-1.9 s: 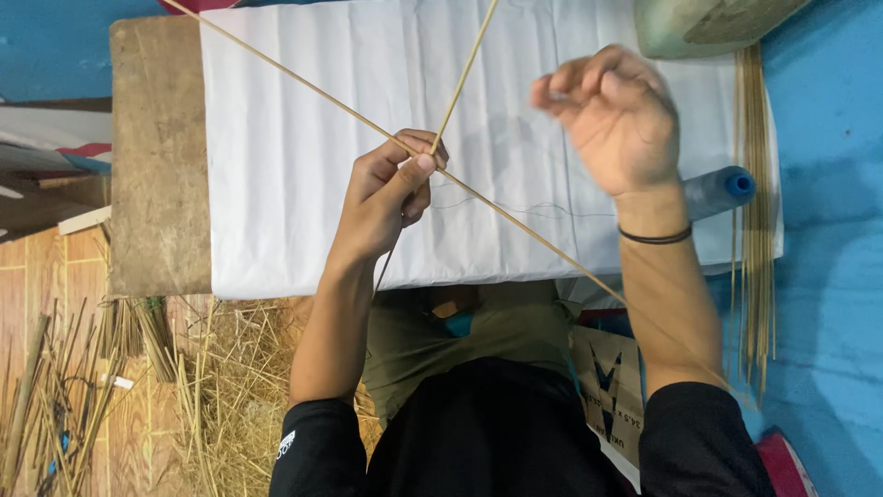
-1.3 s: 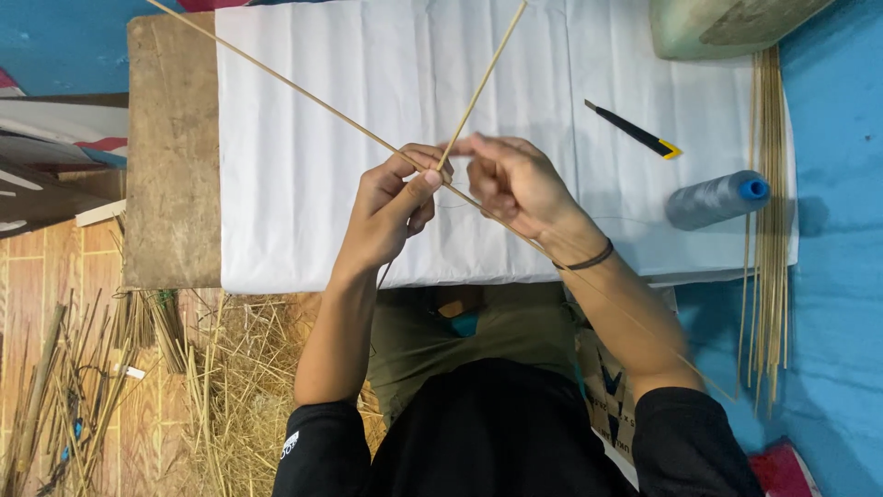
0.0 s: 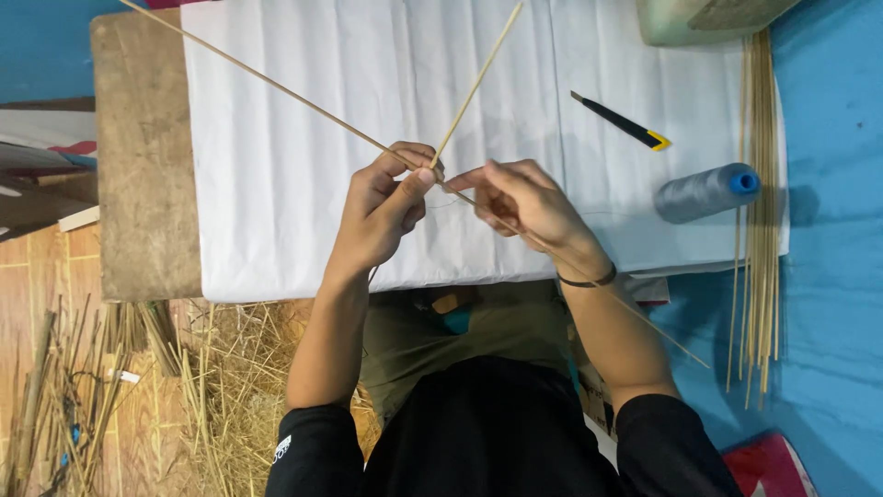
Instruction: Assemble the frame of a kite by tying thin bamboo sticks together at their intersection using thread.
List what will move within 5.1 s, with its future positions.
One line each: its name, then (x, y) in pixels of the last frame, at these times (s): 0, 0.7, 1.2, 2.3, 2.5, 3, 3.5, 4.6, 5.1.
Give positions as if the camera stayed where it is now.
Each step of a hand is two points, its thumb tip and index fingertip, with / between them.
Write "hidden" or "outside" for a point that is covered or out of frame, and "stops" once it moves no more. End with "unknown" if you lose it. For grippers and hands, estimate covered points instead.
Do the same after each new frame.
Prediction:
long bamboo cross stick: (430, 174) (420, 185) (427, 180) (422, 184) (424, 189) (426, 185) (429, 182) (465, 209) (465, 205)
pale bamboo spine stick: (432, 166) (421, 172) (426, 166) (427, 173) (427, 176) (427, 173) (423, 169) (459, 209) (458, 207)
thin grey thread: (455, 204) (476, 201) (457, 191) (445, 195) (447, 198) (484, 170) (495, 168) (468, 177) (465, 188)
left hand: (425, 169)/(434, 177) (414, 177)/(423, 188) (422, 172)/(431, 179) (421, 175)/(430, 185) (421, 178)/(430, 186) (424, 178)/(430, 188) (419, 171)/(427, 178) (459, 216)/(465, 213) (465, 210)/(463, 218)
right hand: (491, 161)/(453, 185) (527, 102)/(508, 105) (500, 165)/(474, 187) (464, 146)/(432, 150) (475, 126)/(463, 140) (548, 101)/(542, 96) (649, 78)/(633, 76) (483, 202)/(494, 204) (478, 210)/(482, 205)

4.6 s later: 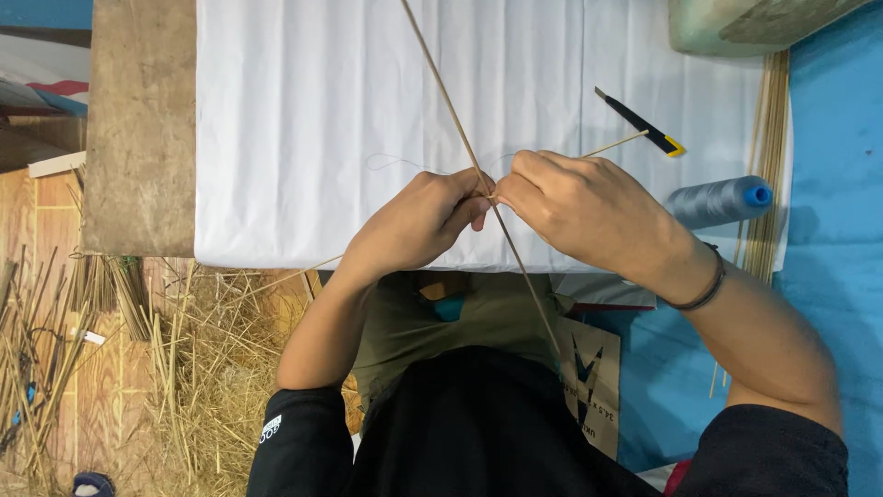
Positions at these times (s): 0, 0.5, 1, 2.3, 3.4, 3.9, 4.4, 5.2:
long bamboo cross stick: (491, 199) (492, 194) (492, 194) (493, 194) (490, 192) (489, 193) (489, 192) (473, 197)
thin grey thread: (499, 166) (494, 176) (494, 178) (498, 181) (494, 185) (493, 186) (493, 186) (546, 192)
left hand: (485, 205)/(490, 203) (492, 200)/(487, 208) (496, 198)/(488, 207) (488, 195)/(487, 208) (480, 189)/(482, 211) (474, 183)/(471, 214) (486, 185)/(479, 210) (472, 196)/(464, 213)
right hand: (513, 193)/(524, 196) (506, 200)/(511, 196) (509, 208)/(500, 188) (503, 194)/(513, 183) (499, 188)/(511, 184) (495, 193)/(505, 183) (497, 186)/(507, 183) (615, 86)/(629, 74)

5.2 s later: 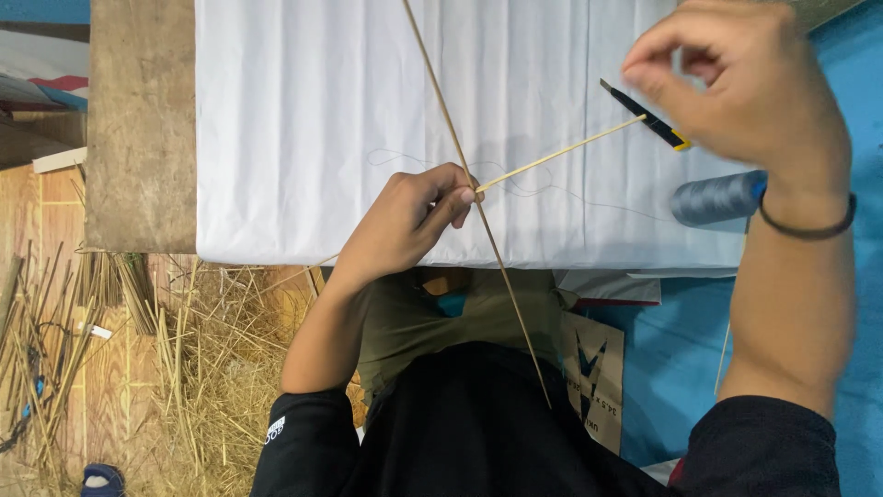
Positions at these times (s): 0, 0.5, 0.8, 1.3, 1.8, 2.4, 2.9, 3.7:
long bamboo cross stick: (475, 192) (408, 139) (386, 130) (382, 126) (407, 144) (412, 164) (322, 127) (221, 121)
pale bamboo spine stick: (479, 189) (401, 133) (381, 128) (381, 129) (411, 126) (422, 154) (321, 129) (229, 132)
thin grey thread: (549, 186) (471, 171) (475, 174) (471, 177) (498, 188) (509, 176) (497, 173) (527, 100)
left hand: (474, 190)/(466, 208) (397, 138)/(411, 147) (375, 132)/(381, 133) (375, 133)/(373, 136) (385, 138)/(384, 143) (424, 182)/(425, 178) (315, 131)/(315, 133) (211, 130)/(214, 132)
right hand: (621, 78)/(635, 65) (550, 182)/(546, 189) (527, 219)/(525, 221) (527, 245)/(530, 245) (625, 225)/(643, 214) (553, 112)/(554, 114) (569, 157)/(567, 148) (762, 86)/(764, 90)

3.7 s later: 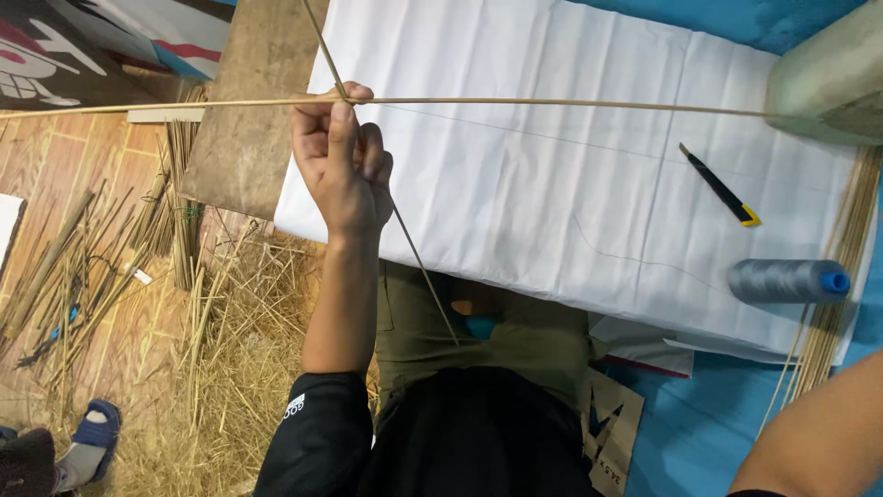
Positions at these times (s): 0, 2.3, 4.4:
long bamboo cross stick: (348, 99) (516, 200) (555, 202)
pale bamboo spine stick: (350, 110) (522, 201) (559, 199)
thin grey thread: (593, 145) (643, 238) hidden
left hand: (339, 105)/(337, 108) (508, 202)/(502, 200) (551, 191)/(540, 193)
right hand: (829, 176)/(829, 181) outside unknown

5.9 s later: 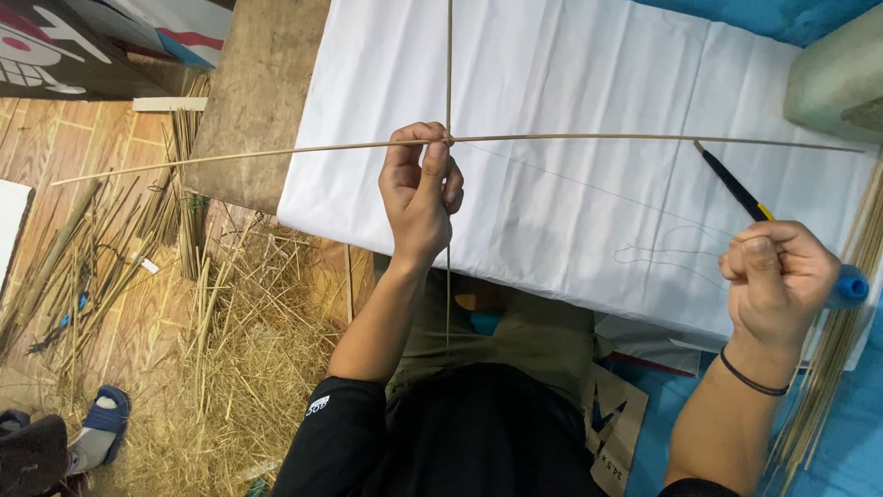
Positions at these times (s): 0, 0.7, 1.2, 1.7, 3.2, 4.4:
long bamboo cross stick: (451, 139) (449, 138) (442, 142) (433, 114) (444, 74) (439, 65)
pale bamboo spine stick: (448, 152) (446, 153) (439, 156) (432, 134) (438, 104) (435, 77)
thin grey thread: (593, 188) (593, 188) (585, 193) (572, 182) (590, 182) (588, 225)
left hand: (436, 143)/(437, 139) (434, 143)/(433, 137) (429, 157)/(431, 139) (427, 135)/(436, 142) (428, 99)/(447, 96) (431, 76)/(437, 83)
right hand: (752, 240)/(738, 250) (744, 234)/(731, 245) (722, 239)/(712, 247) (710, 242)/(700, 248) (742, 280)/(719, 281) (705, 316)/(671, 321)

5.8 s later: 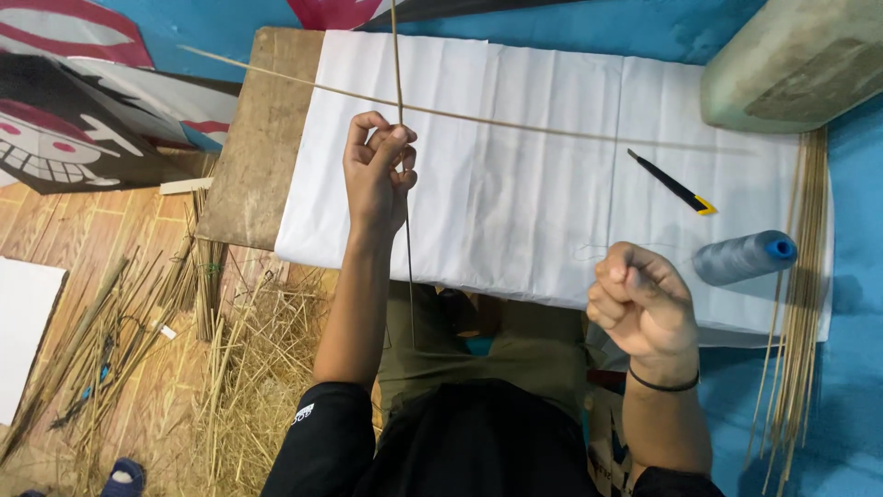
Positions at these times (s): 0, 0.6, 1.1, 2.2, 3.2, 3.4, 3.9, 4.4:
long bamboo cross stick: (406, 106) (399, 98) (403, 108) (485, 166) (471, 153) (470, 157) (504, 171) (507, 167)
pale bamboo spine stick: (402, 124) (398, 124) (395, 121) (347, 139) (327, 147) (332, 151) (366, 151) (369, 154)
thin grey thread: (586, 248) (543, 189) (556, 213) (621, 120) (611, 229) (633, 225) (606, 224) (609, 225)
left hand: (401, 130)/(382, 128) (399, 127)/(393, 123) (396, 130)/(391, 122) (454, 165)/(466, 158) (483, 189)/(473, 129) (484, 191)/(471, 135) (511, 203)/(508, 152) (516, 202)/(508, 149)
right hand: (644, 275)/(621, 282) (666, 253)/(645, 260) (652, 249)/(633, 256) (872, 46)/(851, 75) (507, 196)/(494, 195) (519, 210)/(516, 198) (565, 90)/(573, 86) (538, 80)/(547, 81)

